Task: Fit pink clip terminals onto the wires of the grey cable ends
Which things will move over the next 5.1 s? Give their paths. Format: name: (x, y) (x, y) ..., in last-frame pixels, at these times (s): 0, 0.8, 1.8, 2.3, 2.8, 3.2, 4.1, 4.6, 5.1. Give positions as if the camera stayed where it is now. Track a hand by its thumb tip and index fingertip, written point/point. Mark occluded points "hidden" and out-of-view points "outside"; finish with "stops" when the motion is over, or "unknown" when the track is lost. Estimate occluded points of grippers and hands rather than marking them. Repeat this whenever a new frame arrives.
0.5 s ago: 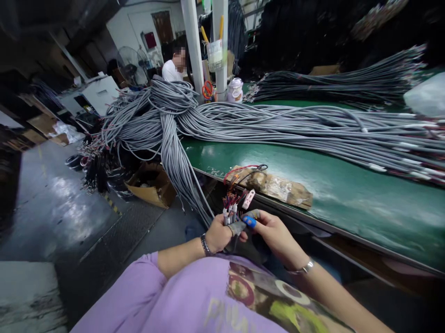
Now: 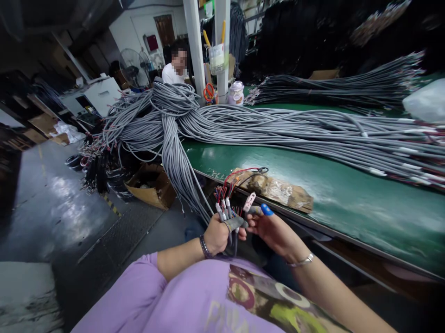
right hand: (259, 206)/(249, 214) (256, 192)/(247, 200) (254, 195)/(247, 200) (247, 219)/(247, 222) (253, 206)/(255, 215) (257, 195)/(247, 207) (259, 195)/(247, 202) (253, 194)/(239, 204) (260, 194)/(248, 201)

